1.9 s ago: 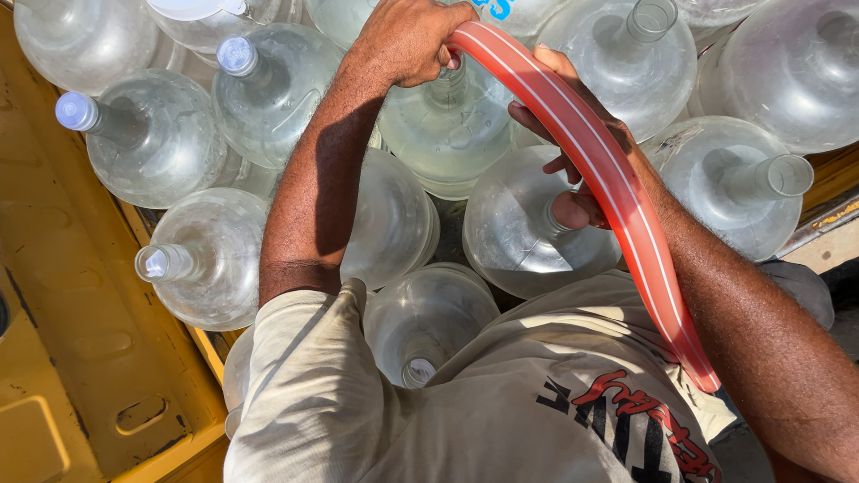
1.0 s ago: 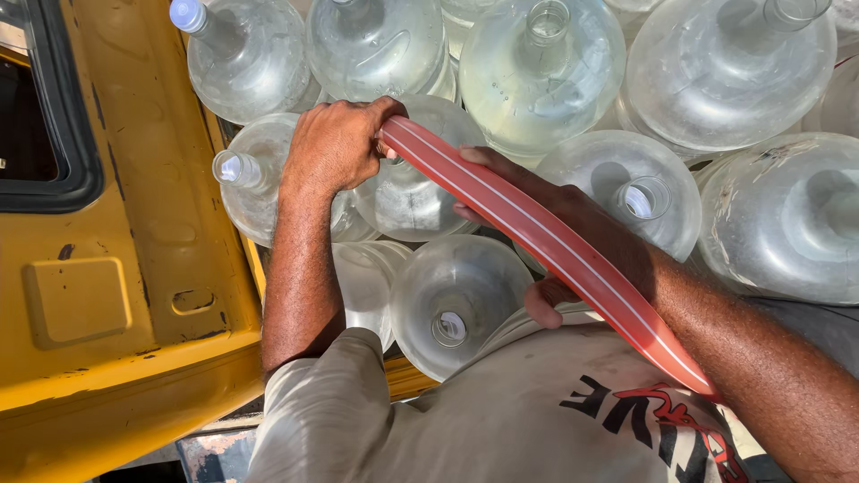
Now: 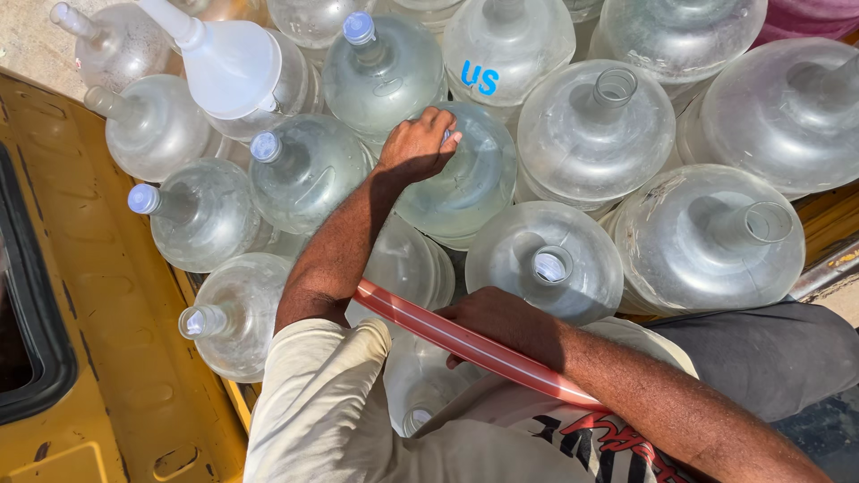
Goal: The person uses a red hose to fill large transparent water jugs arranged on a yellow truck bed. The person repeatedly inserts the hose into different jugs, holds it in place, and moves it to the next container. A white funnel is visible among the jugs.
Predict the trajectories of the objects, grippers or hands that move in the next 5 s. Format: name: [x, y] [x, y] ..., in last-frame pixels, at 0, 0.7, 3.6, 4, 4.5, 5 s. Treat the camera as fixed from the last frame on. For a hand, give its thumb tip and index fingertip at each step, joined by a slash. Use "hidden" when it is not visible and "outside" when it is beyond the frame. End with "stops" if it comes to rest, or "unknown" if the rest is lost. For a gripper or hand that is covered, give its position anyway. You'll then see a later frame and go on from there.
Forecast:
red striped hose: [470, 345] [483, 356] [561, 312] [497, 318] [545, 278] [485, 345]
pale blue jug cap: [447, 134] hidden [467, 66] stops
left hand: [457, 138]/[449, 125] [465, 126]/[460, 121] [426, 214]/[380, 211] [406, 218]/[363, 216] [378, 247]/[329, 245] [365, 262]/[323, 276]
right hand: [452, 368]/[441, 335] [447, 368]/[455, 343] [677, 379]/[706, 361] [653, 403]/[685, 376] [712, 366]/[740, 347] [617, 453]/[668, 420]

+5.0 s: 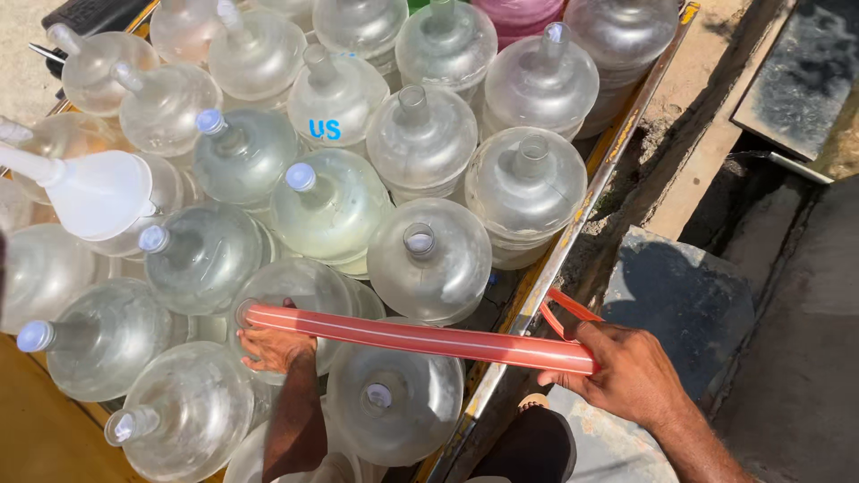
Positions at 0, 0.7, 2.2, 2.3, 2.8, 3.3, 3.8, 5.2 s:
red striped hose: [423, 339] [301, 315] [303, 327] [305, 326] [280, 342] [313, 339] [311, 329] [308, 357]
left hand: [292, 300]/[248, 326] [316, 225]/[276, 223] [303, 228]/[289, 238] [308, 230]/[291, 237] [286, 224]/[276, 247] [312, 243]/[292, 244] [304, 226]/[292, 239] [150, 283]/[111, 269]
right hand: [544, 380]/[574, 344] [471, 449]/[491, 420] [257, 345]/[307, 276] [257, 337]/[297, 290] [181, 307]/[235, 242] [237, 328]/[275, 271] [221, 332]/[263, 262] [236, 312]/[267, 256]

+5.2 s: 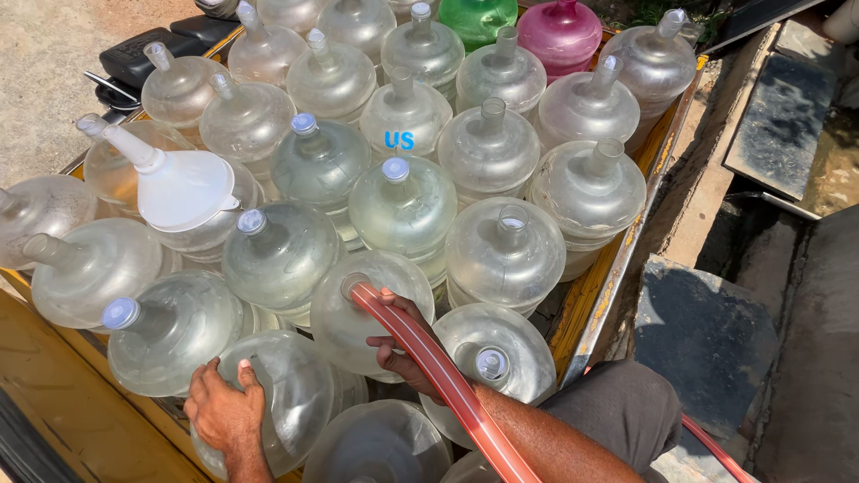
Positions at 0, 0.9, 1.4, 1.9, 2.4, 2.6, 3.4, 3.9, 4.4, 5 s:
red striped hose: [446, 378] [444, 378] [442, 381] [434, 383] [432, 377] stops
left hand: [243, 370]/[204, 364] [208, 391]/[214, 409] [360, 316]/[361, 284] [380, 287]/[362, 286] [386, 282]/[373, 285] stops
right hand: [377, 349]/[382, 300] [376, 354]/[383, 305] [380, 372]/[380, 309] stops

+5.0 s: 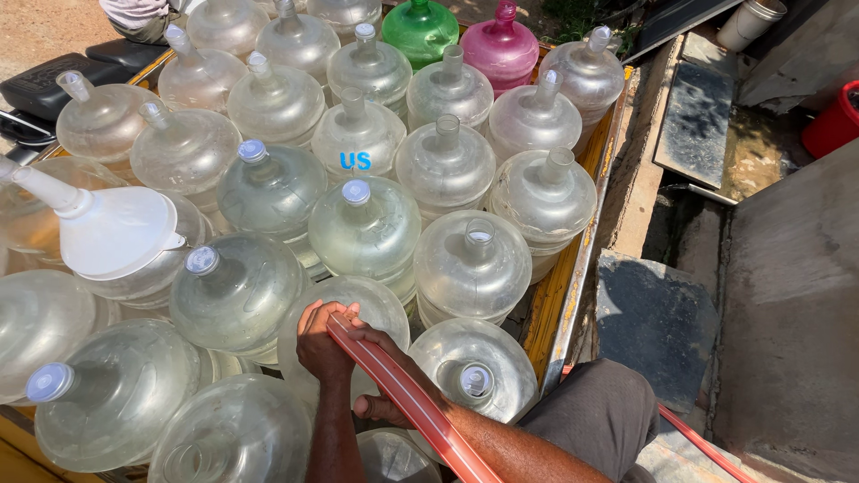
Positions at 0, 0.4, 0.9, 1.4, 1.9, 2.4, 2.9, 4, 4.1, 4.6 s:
red striped hose: [413, 400] [407, 394] [406, 389] [403, 397] [412, 403] [410, 398] [411, 399] [388, 396] stops
right hand: [359, 412]/[351, 334] [361, 405]/[353, 334] [354, 410]/[349, 333] [355, 413]/[349, 334] [359, 417]/[351, 336] [356, 411]/[349, 330] [357, 414]/[350, 329] [341, 424]/[403, 306] stops

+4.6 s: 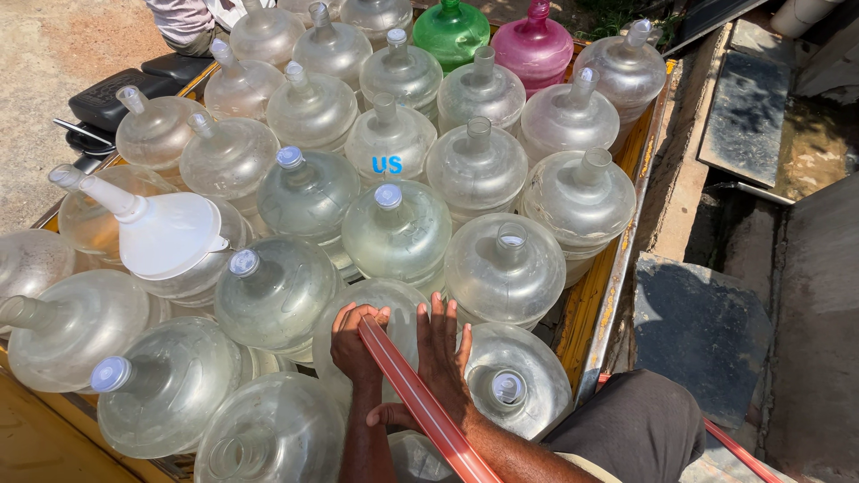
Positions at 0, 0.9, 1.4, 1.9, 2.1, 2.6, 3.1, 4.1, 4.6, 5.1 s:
right hand: [370, 427]/[427, 311] [371, 430]/[423, 309] [374, 427]/[412, 317] [374, 425]/[387, 343] [374, 422]/[389, 343] [372, 419]/[382, 337] [479, 327]/[473, 282] [685, 392]/[694, 357] [429, 428]/[419, 349] [390, 454]/[380, 349]

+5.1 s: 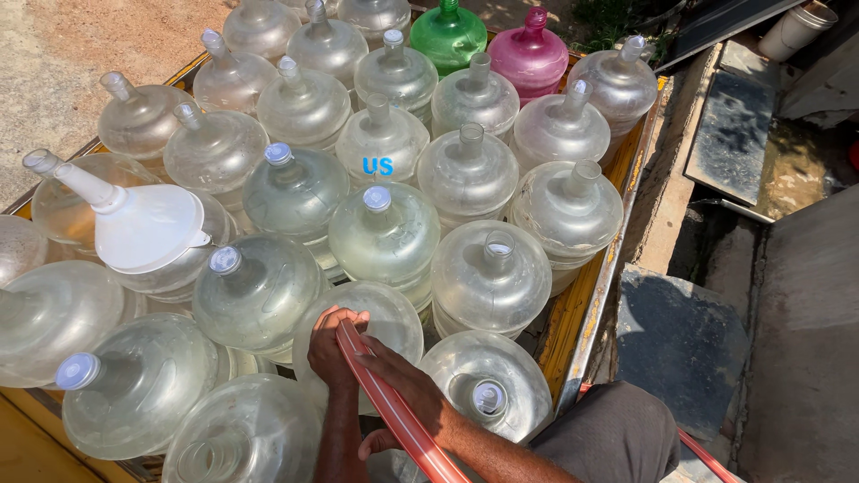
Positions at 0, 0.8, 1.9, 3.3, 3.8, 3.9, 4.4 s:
red striped hose: [396, 409] [409, 407] [409, 405] [417, 411] stops
right hand: [365, 462]/[359, 355] [381, 454]/[374, 356] [384, 453]/[376, 354] [382, 439]/[378, 355] stops

